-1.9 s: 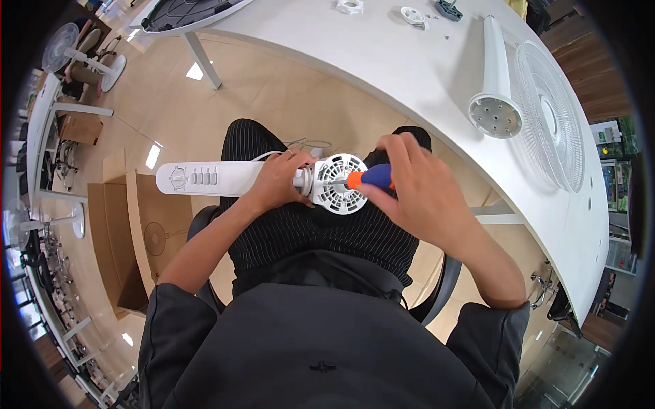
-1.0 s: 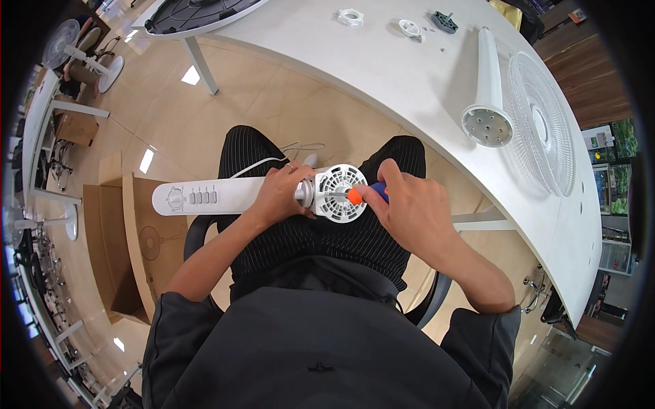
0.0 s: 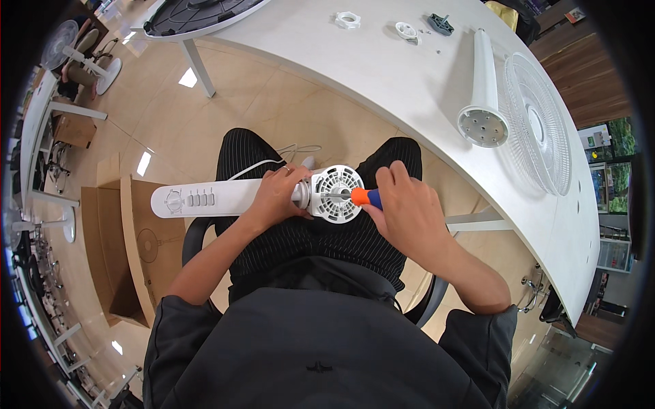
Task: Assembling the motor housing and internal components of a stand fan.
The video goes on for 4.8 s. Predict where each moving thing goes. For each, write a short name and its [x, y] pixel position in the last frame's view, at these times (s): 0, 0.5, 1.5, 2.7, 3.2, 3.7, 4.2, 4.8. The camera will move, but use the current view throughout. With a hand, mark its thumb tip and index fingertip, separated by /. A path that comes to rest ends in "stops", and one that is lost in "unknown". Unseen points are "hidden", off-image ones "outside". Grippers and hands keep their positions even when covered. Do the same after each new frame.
orange and blue screwdriver: [363, 196] [390, 202] [456, 186] [409, 186] [392, 195] [395, 197] [396, 201] [399, 212]
small metal screw: [438, 52] [438, 52] hidden [396, 119] [371, 132] [376, 135] [375, 143] [371, 142]
left hand: [306, 215]/[309, 178] [308, 226]/[313, 172] [437, 56]/[436, 50] [386, 117]/[387, 93] [360, 131]/[359, 91] [365, 135]/[368, 94] [367, 144]/[380, 98] [323, 177]/[361, 99]
right hand: [361, 205]/[387, 193] [395, 190]/[425, 198] [444, 195]/[442, 196] [400, 200]/[401, 201] [382, 212]/[385, 210] [387, 213]/[387, 213] [387, 217]/[388, 220] [393, 228]/[392, 227]

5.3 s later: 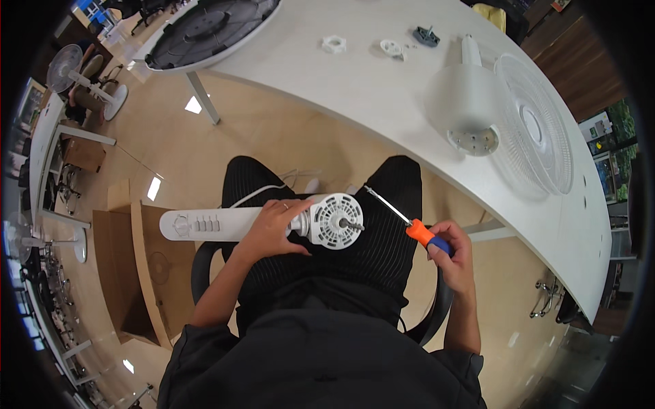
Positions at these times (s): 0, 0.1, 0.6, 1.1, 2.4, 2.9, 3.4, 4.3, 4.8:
orange and blue screwdriver: [418, 231] [415, 228] [403, 223] [389, 221] [372, 211] [370, 206] stops
small metal screw: [366, 188] [365, 188] [355, 204] [350, 205] hidden hidden hidden hidden hidden
left hand: [306, 255]/[312, 201] [309, 255]/[316, 199] [322, 253]/[328, 198] [311, 240]/[328, 197] stops
right hand: [428, 245]/[431, 234] [426, 243]/[429, 232] [415, 237]/[422, 224] [400, 236]/[408, 220] [375, 216]/[397, 200] [381, 213]/[397, 195] [378, 205]/[397, 187] [376, 201]/[394, 177] [378, 199]/[400, 179]

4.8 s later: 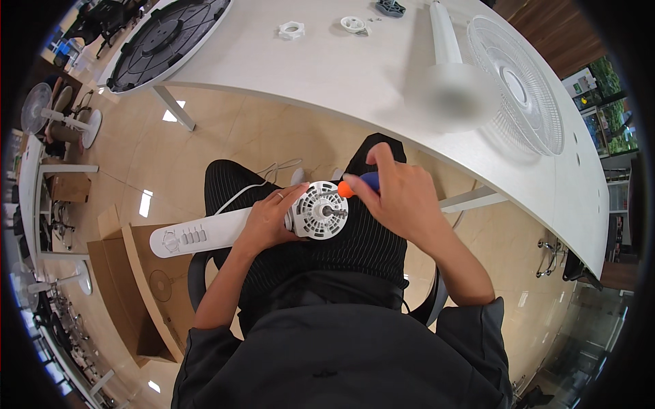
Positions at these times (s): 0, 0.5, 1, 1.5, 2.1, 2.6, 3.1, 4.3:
orange and blue screwdriver: [350, 188] [345, 188] [349, 190] [350, 193] [394, 177] [332, 173] [326, 182] [332, 175]
left hand: [301, 236]/[307, 186] [301, 237]/[307, 187] [301, 236]/[308, 187] [300, 236]/[308, 187] [294, 254]/[304, 187] [316, 40]/[311, 40] [372, 25]/[364, 20] [325, 18]/[320, 15]
right hand: [359, 185]/[379, 160] [352, 195]/[367, 164] [350, 196]/[368, 162] [352, 192]/[373, 169] [415, 172]/[409, 174] [345, 187]/[342, 178] [336, 195]/[336, 184] [342, 186]/[339, 180]

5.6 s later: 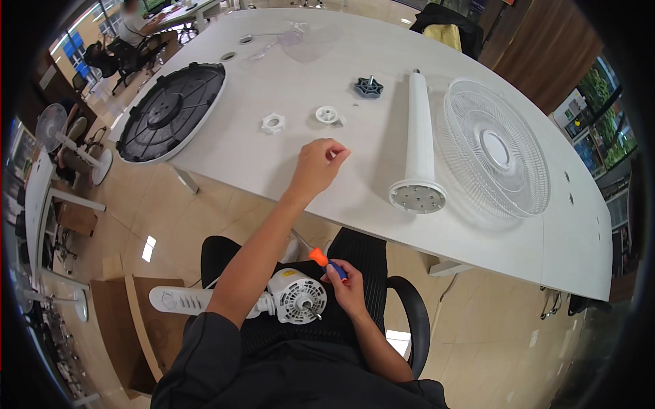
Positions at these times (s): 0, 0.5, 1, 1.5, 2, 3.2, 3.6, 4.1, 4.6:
orange and blue screwdriver: [319, 258] [301, 269] [296, 278] [294, 290] [301, 287] [364, 307] [353, 302] [348, 303] [338, 299]
small metal screw: hidden [251, 237] [236, 251] [238, 270] [235, 263] [320, 297] [320, 296] [320, 298] hidden
left hand: [344, 155]/[341, 152] [249, 225]/[257, 214] [233, 242]/[244, 241] [235, 259]/[241, 256] [244, 274]/[256, 255] [283, 318]/[281, 276] [286, 313]/[281, 274] stops
right hand: [327, 268]/[325, 263] [313, 285]/[312, 272] [307, 296]/[309, 280] [306, 306]/[312, 287] [317, 301]/[313, 287] [378, 316]/[388, 301] [363, 313]/[372, 297] [357, 315]/[365, 299] [341, 298]/[359, 284]

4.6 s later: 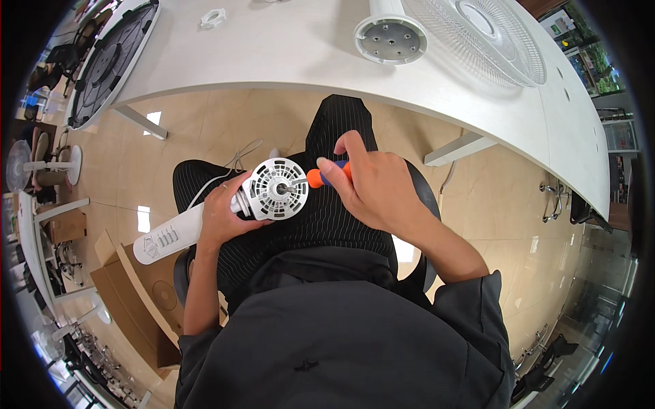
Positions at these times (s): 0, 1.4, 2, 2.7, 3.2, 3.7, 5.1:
right hand: [322, 175]/[341, 153] [320, 179]/[327, 154] [332, 181]/[346, 151] [325, 177]/[341, 155] [337, 183]/[349, 158] [335, 175]/[347, 149] [315, 185]/[336, 149]

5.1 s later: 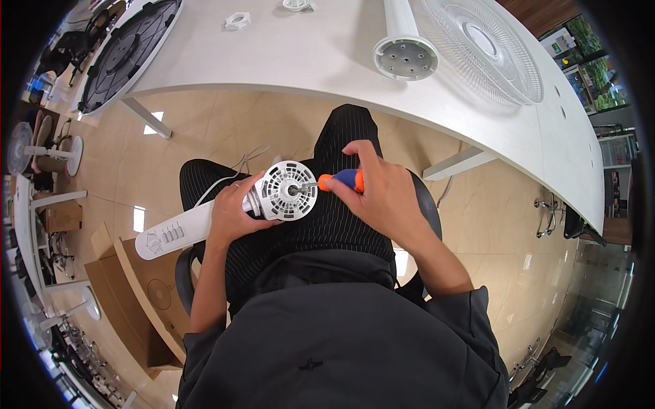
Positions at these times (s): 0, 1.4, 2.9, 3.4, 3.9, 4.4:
orange and blue screwdriver: [331, 182] [370, 145] [365, 147] [367, 143] [333, 147] [298, 171]
small metal screw: hidden outside hidden hidden hidden [197, 177]
left hand: [278, 219]/[265, 173] [248, 131]/[245, 117] [311, 2]/[314, 1] outside [218, 134]/[230, 133] [194, 175]/[208, 164]
right hand: [331, 186]/[353, 154] [398, 135]/[390, 137] [386, 137]/[386, 139] [391, 135]/[388, 138] [367, 146]/[353, 138] [335, 171]/[323, 154]

